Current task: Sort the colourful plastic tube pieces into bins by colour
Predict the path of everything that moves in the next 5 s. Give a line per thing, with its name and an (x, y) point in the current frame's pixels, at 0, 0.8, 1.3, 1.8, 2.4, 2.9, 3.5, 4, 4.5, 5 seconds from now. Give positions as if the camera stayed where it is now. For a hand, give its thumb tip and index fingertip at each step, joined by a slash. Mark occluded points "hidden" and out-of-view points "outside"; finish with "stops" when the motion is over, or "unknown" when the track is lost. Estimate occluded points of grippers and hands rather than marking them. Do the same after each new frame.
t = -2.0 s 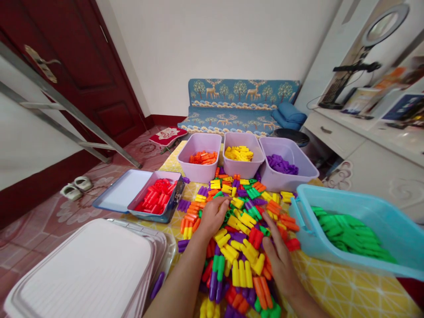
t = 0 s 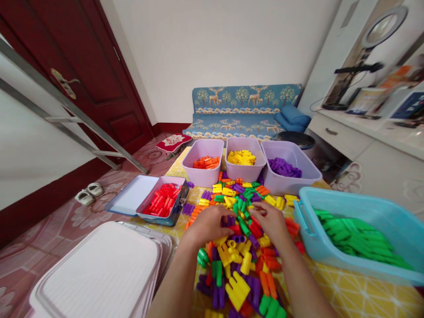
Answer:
red triple tube piece: (256, 210) (249, 206) (256, 201) (239, 219) (167, 188) hidden hidden hidden hidden hidden
red double tube piece: (235, 230) (242, 229) (235, 202) (234, 210) hidden hidden hidden hidden hidden hidden
purple tube piece: hidden hidden hidden hidden (229, 213) (234, 215) (235, 216) (247, 214) (257, 215) (277, 165)
yellow tube piece: hidden hidden hidden hidden (230, 223) (232, 224) (233, 225) (237, 210) (233, 220) (233, 220)
left hand: (235, 233)/(237, 219) (240, 230)/(246, 222) (237, 206)/(236, 203) (241, 209)/(241, 201) (182, 193)/(178, 184) (234, 225)/(241, 211) (215, 225)/(221, 213) (234, 211)/(235, 200) (230, 200)/(230, 211) (233, 206)/(234, 208)
right hand: (251, 209)/(250, 205) (254, 203)/(255, 200) (262, 201)/(262, 194) (244, 207)/(244, 201) (251, 203)/(248, 201) (243, 219)/(236, 206) (243, 229)/(236, 210) (239, 216)/(237, 204) (247, 217)/(247, 214) (282, 194)/(289, 179)

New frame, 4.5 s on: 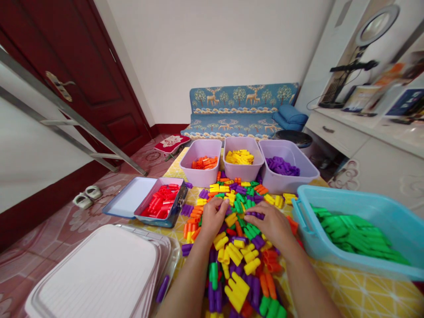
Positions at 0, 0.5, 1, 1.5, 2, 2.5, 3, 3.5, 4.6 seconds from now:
purple tube piece: (255, 215) (274, 164) hidden hidden hidden hidden hidden hidden hidden
green tube piece: hidden hidden hidden hidden hidden hidden hidden (232, 207) (222, 205)
left hand: (228, 200)/(228, 211) (231, 206)/(232, 208) (233, 208)/(233, 204) (232, 206)/(232, 200) (221, 198)/(226, 205) (224, 201)/(226, 208) (224, 210)/(227, 208) (232, 215)/(237, 200) (232, 205)/(230, 199)
right hand: (245, 217)/(246, 214) (280, 193)/(286, 178) (248, 212)/(243, 206) (239, 217)/(238, 209) (255, 205)/(252, 196) (249, 216)/(234, 196) (251, 220)/(246, 204) (251, 220)/(239, 200) (242, 207)/(242, 198)

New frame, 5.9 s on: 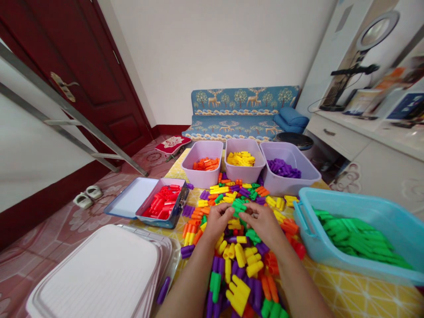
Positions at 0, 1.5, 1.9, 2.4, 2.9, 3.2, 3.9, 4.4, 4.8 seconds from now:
yellow double tube piece: hidden (247, 212) (251, 213) (250, 207) (249, 211) (245, 211) (244, 154) hidden hidden
left hand: (234, 208)/(237, 214) (237, 212)/(236, 198) (233, 213)/(235, 193) (238, 213)/(239, 199) (233, 204)/(237, 204) (234, 211)/(236, 199) (234, 213)/(240, 209) (226, 208)/(215, 190) (231, 212)/(230, 195)
right hand: (240, 212)/(239, 209) (246, 221)/(241, 204) (246, 214)/(243, 209) (246, 208)/(244, 204) (244, 216)/(244, 212) (246, 217)/(244, 214) (259, 172)/(257, 166) (236, 205)/(235, 187) (235, 213)/(226, 198)

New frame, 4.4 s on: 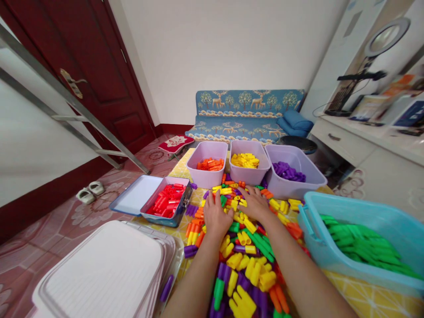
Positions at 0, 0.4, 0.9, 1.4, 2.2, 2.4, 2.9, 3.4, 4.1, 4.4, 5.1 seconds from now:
orange tube piece: hidden hidden hidden (229, 204) (253, 209) (256, 212) (262, 218) (252, 208) (244, 206) (230, 191) hidden
left hand: (230, 209)/(219, 190) (236, 213)/(235, 196) (223, 204)/(227, 199) (228, 211)/(228, 198) (231, 207)/(234, 198) (237, 209)/(238, 201) (238, 207)/(242, 203) (245, 212)/(245, 206) (242, 210)/(242, 207) (230, 198)/(227, 194) (233, 203)/(233, 194)
right hand: (240, 206)/(239, 188) (239, 214)/(231, 198) (241, 203)/(236, 199) (234, 206)/(229, 201) (250, 213)/(245, 206) (243, 216)/(243, 203) (255, 222)/(248, 207) (249, 213)/(256, 219) (248, 210)/(245, 206) (248, 211)/(245, 208) (249, 214)/(250, 201)

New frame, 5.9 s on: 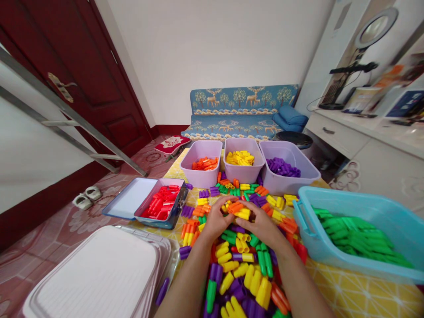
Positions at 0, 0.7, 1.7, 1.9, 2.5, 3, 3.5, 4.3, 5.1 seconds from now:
orange tube piece: (235, 208) (231, 207) (215, 179) (206, 161) hidden hidden hidden hidden hidden
orange triple tube piece: hidden hidden hidden hidden (239, 197) (250, 204) (250, 201) (249, 202) (240, 207)
left hand: (234, 214)/(237, 199) (238, 210)/(237, 207) (214, 181)/(212, 170) (209, 167)/(203, 153) (234, 206)/(235, 190) (243, 215)/(241, 206) (233, 203)/(238, 205) (233, 206)/(234, 201) (233, 205)/(234, 200)
right hand: (237, 219)/(237, 201) (239, 212)/(237, 203) (243, 213)/(240, 208) (243, 212)/(241, 208) (246, 207)/(246, 198) (253, 202)/(253, 201) (253, 202)/(252, 201) (253, 202)/(254, 199) (245, 206)/(244, 202)

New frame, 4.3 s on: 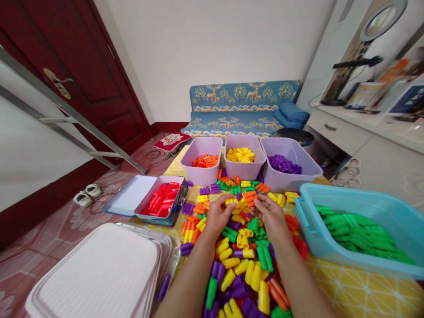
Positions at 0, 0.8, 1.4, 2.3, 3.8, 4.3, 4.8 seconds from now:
orange triple tube piece: (250, 200) (241, 204) (202, 154) hidden hidden hidden hidden
left hand: (234, 203)/(235, 198) (234, 203)/(235, 197) (201, 159)/(198, 152) (251, 303)/(251, 242) (242, 219)/(237, 197) (242, 215)/(237, 204) (242, 215)/(236, 202)
right hand: (255, 200)/(255, 197) (246, 203)/(245, 199) (250, 199)/(248, 196) (247, 207)/(248, 198) (238, 217)/(238, 197) (240, 214)/(241, 200) (240, 214)/(241, 201)

